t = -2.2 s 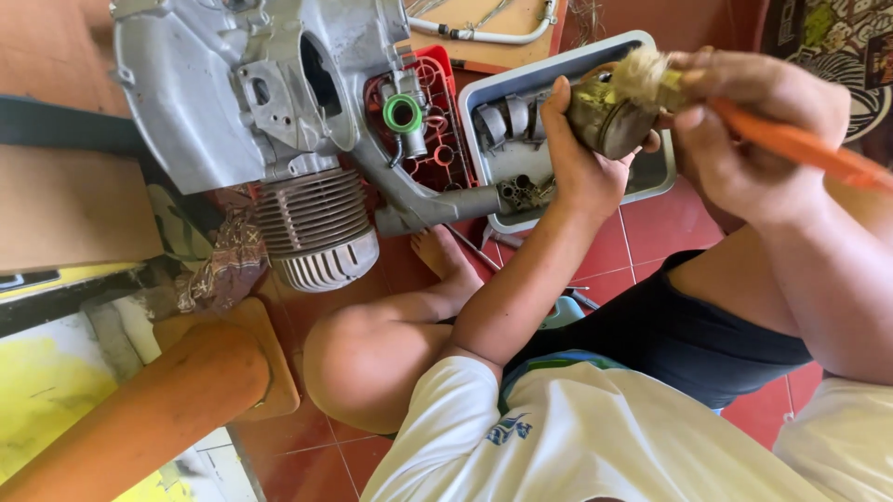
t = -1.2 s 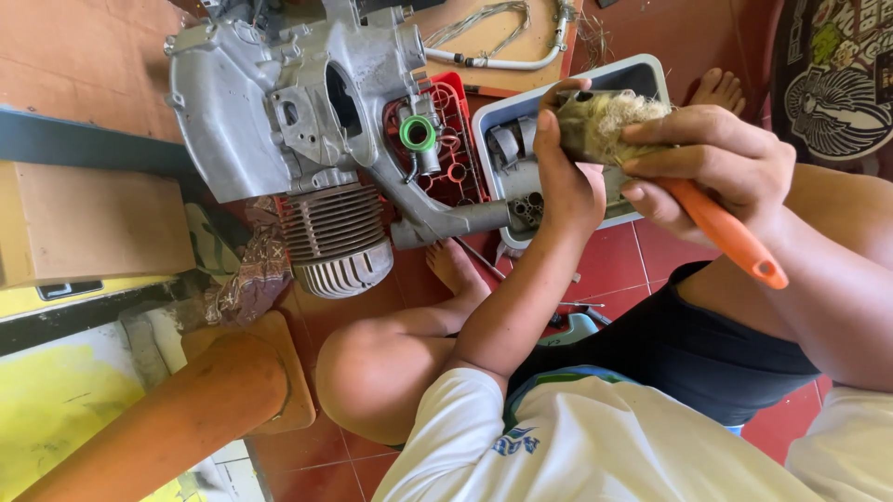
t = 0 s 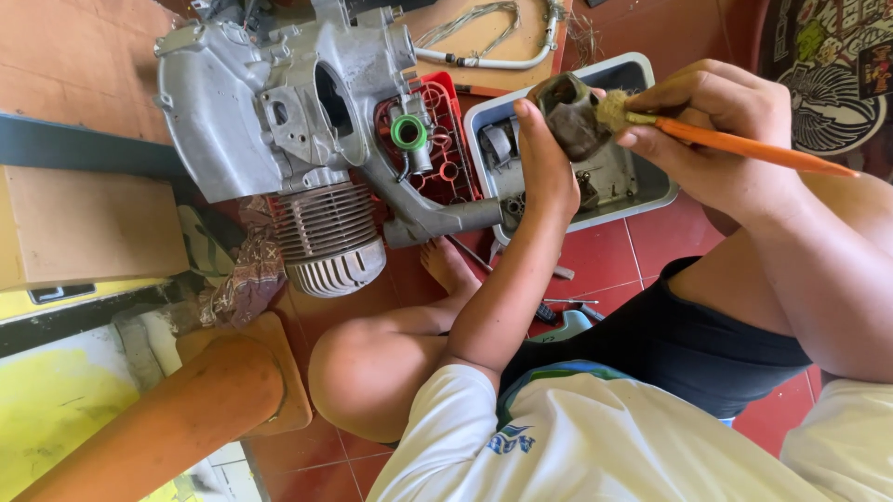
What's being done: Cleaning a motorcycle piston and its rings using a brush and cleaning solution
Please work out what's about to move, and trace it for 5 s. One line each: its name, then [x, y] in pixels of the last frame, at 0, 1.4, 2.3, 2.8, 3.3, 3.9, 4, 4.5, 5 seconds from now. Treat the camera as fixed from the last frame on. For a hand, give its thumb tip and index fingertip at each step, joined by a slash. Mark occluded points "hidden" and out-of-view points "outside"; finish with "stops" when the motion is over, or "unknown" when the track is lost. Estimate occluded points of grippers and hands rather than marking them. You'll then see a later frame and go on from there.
metal piston: [572, 117] [586, 134] [599, 139] [589, 162] [580, 144] [589, 118] [599, 139] [592, 132] [588, 151]
orange-handled paintbrush: [719, 139] [731, 201] [730, 189] [725, 158] [737, 142] [751, 125] [753, 94] [748, 121] [760, 145]
left hand: [514, 107]/[572, 88] [538, 108]/[597, 106] [560, 147]/[580, 113] [550, 130]/[606, 123] [535, 124]/[587, 112] [567, 118]/[576, 101] [568, 132]/[587, 114] [553, 124]/[591, 115] [539, 133]/[580, 116]
right hand: [618, 140]/[645, 115] [625, 182]/[627, 164] [645, 181]/[641, 162] [657, 137]/[654, 150] unknown

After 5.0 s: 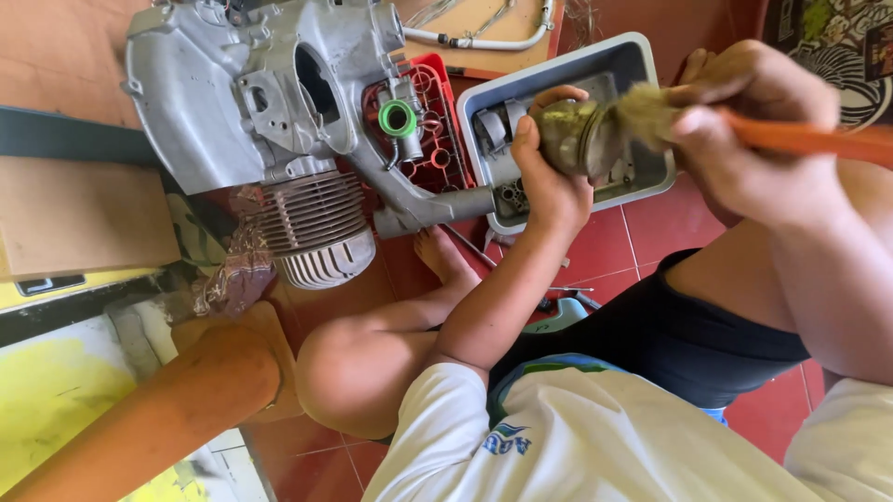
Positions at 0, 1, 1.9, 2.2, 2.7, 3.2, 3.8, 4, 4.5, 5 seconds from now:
metal piston: [579, 137] [564, 125] [585, 134] [586, 133] [572, 134] [570, 139] [577, 128] [579, 129] [602, 147] [549, 163]
orange-handled paintbrush: [756, 132] [726, 175] [721, 190] [740, 137] [730, 193] [749, 143] [748, 161] [764, 105] [844, 149] [751, 138]
left hand: [528, 118]/[571, 100] [508, 105]/[571, 97] [533, 105]/[594, 102] [540, 104]/[596, 100] [516, 110]/[574, 99] [516, 117]/[566, 102] [532, 103]/[571, 95] [530, 105]/[579, 96] [532, 119]/[592, 117] [559, 150]/[542, 125]
right hand: [679, 122]/[699, 114] [635, 163]/[659, 149] [642, 184]/[650, 157] [672, 119]/[684, 105] [648, 175]/[656, 158] [666, 118]/[672, 104] [651, 141]/[653, 130] [656, 68]/[666, 77] [718, 85]/[724, 96] [654, 134]/[645, 134]

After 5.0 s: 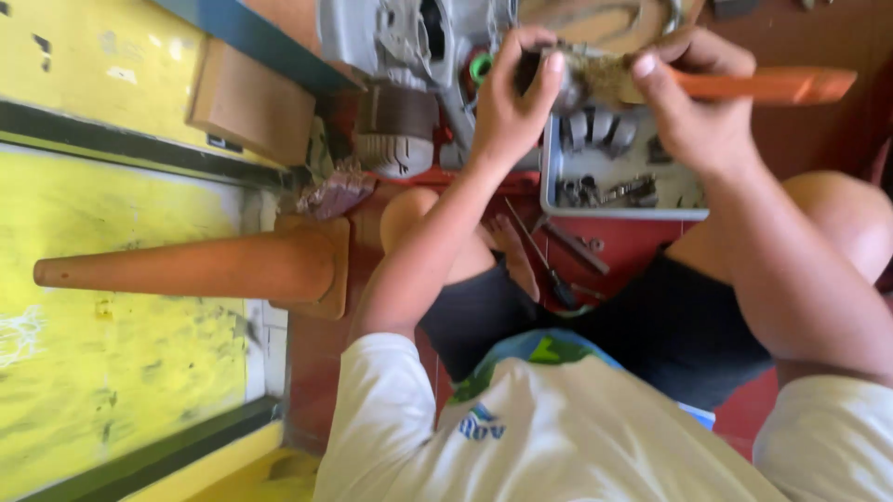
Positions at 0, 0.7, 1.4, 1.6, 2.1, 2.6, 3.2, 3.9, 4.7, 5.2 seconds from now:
metal piston: [555, 79] [578, 104] [553, 70] [546, 42] [542, 49] [548, 50] [550, 52] [554, 68] [553, 64] [554, 74]
orange-handled paintbrush: [719, 85] [707, 71] [691, 43] [655, 82] [660, 74] [653, 71] [648, 66] [679, 48] [654, 71] [664, 62]
left hand: [561, 63]/[559, 50] [605, 128]/[586, 60] [579, 100]/[560, 37] [556, 53]/[551, 6] [556, 43]/[556, 12] [563, 40]/[558, 10] [567, 42]/[563, 15] [555, 36]/[566, 15] [547, 23]/[564, 23] [550, 28]/[566, 28]
right hand: [634, 62]/[637, 72] [647, 36]/[654, 64] [638, 28]/[635, 55] [587, 82]/[587, 94] [590, 62]/[592, 75] [598, 50]/[603, 79] [597, 40]/[596, 60] [624, 43]/[619, 70] [595, 60]/[595, 85] [600, 52]/[600, 76]

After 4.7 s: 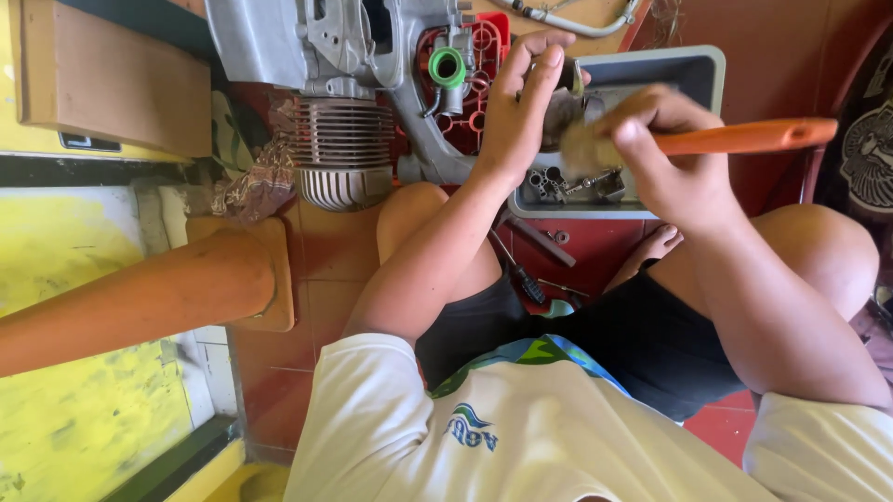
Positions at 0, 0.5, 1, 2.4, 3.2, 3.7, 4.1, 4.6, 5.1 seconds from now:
orange-handled paintbrush: [698, 141] [704, 123] [712, 114] [695, 120] [719, 115] [716, 101] [720, 109] [700, 123] [687, 123]
left hand: [558, 59]/[572, 49] [561, 64]/[574, 53] [562, 64]/[575, 57] [564, 57]/[574, 53] [560, 60]/[573, 55] [575, 65]/[586, 61] [565, 59]/[578, 57] stops
right hand: [626, 122]/[615, 139] [627, 104]/[617, 121] [636, 93]/[636, 116] [625, 98]/[620, 127] [642, 90]/[628, 109] [646, 72]/[644, 103] [648, 76]/[638, 98] [628, 104]/[615, 126] [618, 91]/[616, 118]

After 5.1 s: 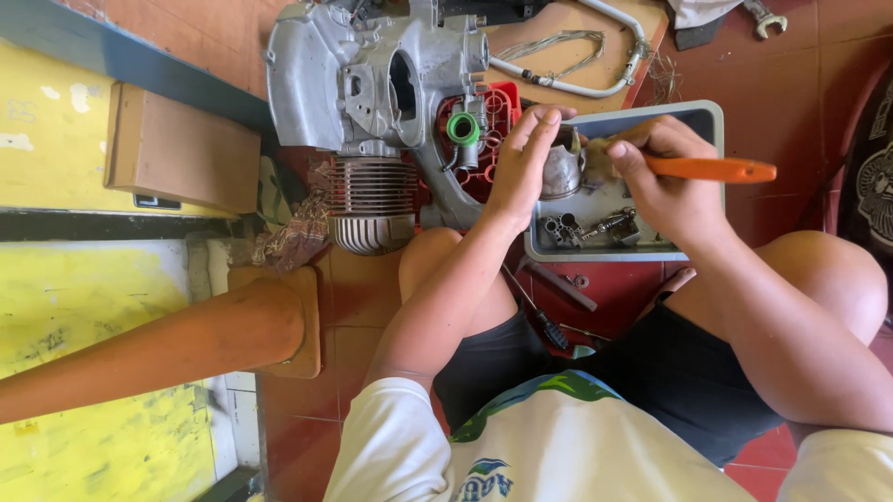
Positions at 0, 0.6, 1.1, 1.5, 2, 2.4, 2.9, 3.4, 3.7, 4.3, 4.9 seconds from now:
metal piston: [562, 163] [558, 162] [578, 153] [595, 182] [595, 193] [564, 207] [577, 172] [555, 221] [559, 214] [537, 210] [540, 233]
orange-handled paintbrush: [677, 167] [687, 164] [708, 156] [661, 217] [752, 166] [587, 202] [625, 169] [633, 209] [626, 228] [620, 234] [602, 233]
left hand: [554, 115]/[571, 115] [550, 115]/[570, 113] [612, 173]/[582, 93] [622, 212]/[620, 125] [634, 250]/[608, 132] [568, 197]/[556, 126] [564, 167]/[567, 145] [531, 187]/[564, 201] [541, 187]/[563, 197] [526, 194]/[543, 182] [541, 195]/[555, 206]
right hand: [611, 144]/[613, 166] [620, 147]/[619, 172] [638, 150]/[637, 165] [596, 201]/[604, 189] [675, 138]/[669, 160] [558, 251]/[574, 167] [579, 196]/[596, 137] [617, 201]/[592, 199] [587, 232]/[582, 216] [569, 221]/[560, 197] [555, 253]/[552, 243]

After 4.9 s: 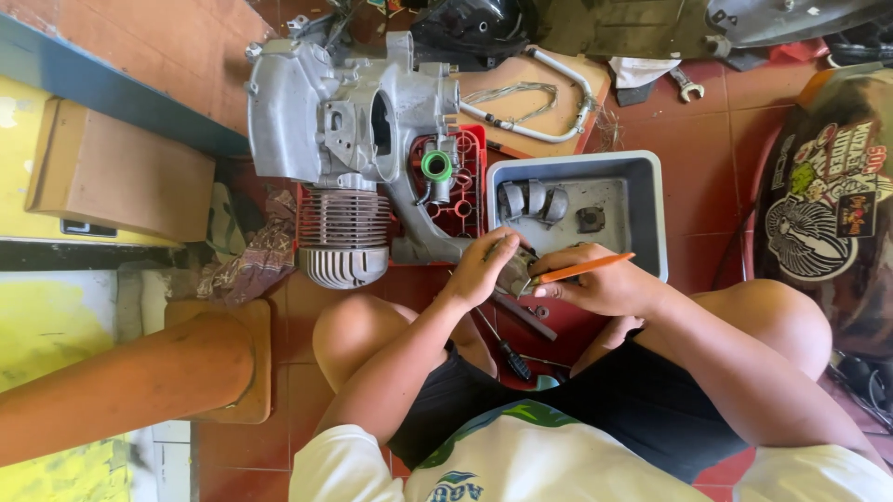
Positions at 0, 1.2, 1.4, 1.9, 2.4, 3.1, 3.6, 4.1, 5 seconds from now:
metal piston: [513, 269] [512, 260] [510, 257] [518, 243] [522, 249] [511, 264] [516, 271] [516, 270] [504, 259]
orange-handled paintbrush: [575, 271] [577, 250] [571, 252] [637, 213] [610, 224] [613, 218] [613, 220] [606, 218] [589, 225]
left hand: [515, 233]/[527, 243] [497, 226]/[514, 235] [497, 227]/[511, 235] [535, 252]/[511, 221] [551, 277]/[508, 209] [521, 261]/[510, 212] [520, 255]/[508, 213] [526, 252]/[509, 208] [492, 234]/[498, 206]
right hand: [533, 289]/[529, 279] [531, 264]/[525, 253] [528, 263]/[522, 252] [580, 227]/[571, 223] [563, 237]/[563, 234] [569, 241]/[569, 250] [558, 232]/[562, 237] [553, 234]/[557, 253] [539, 235]/[543, 238]

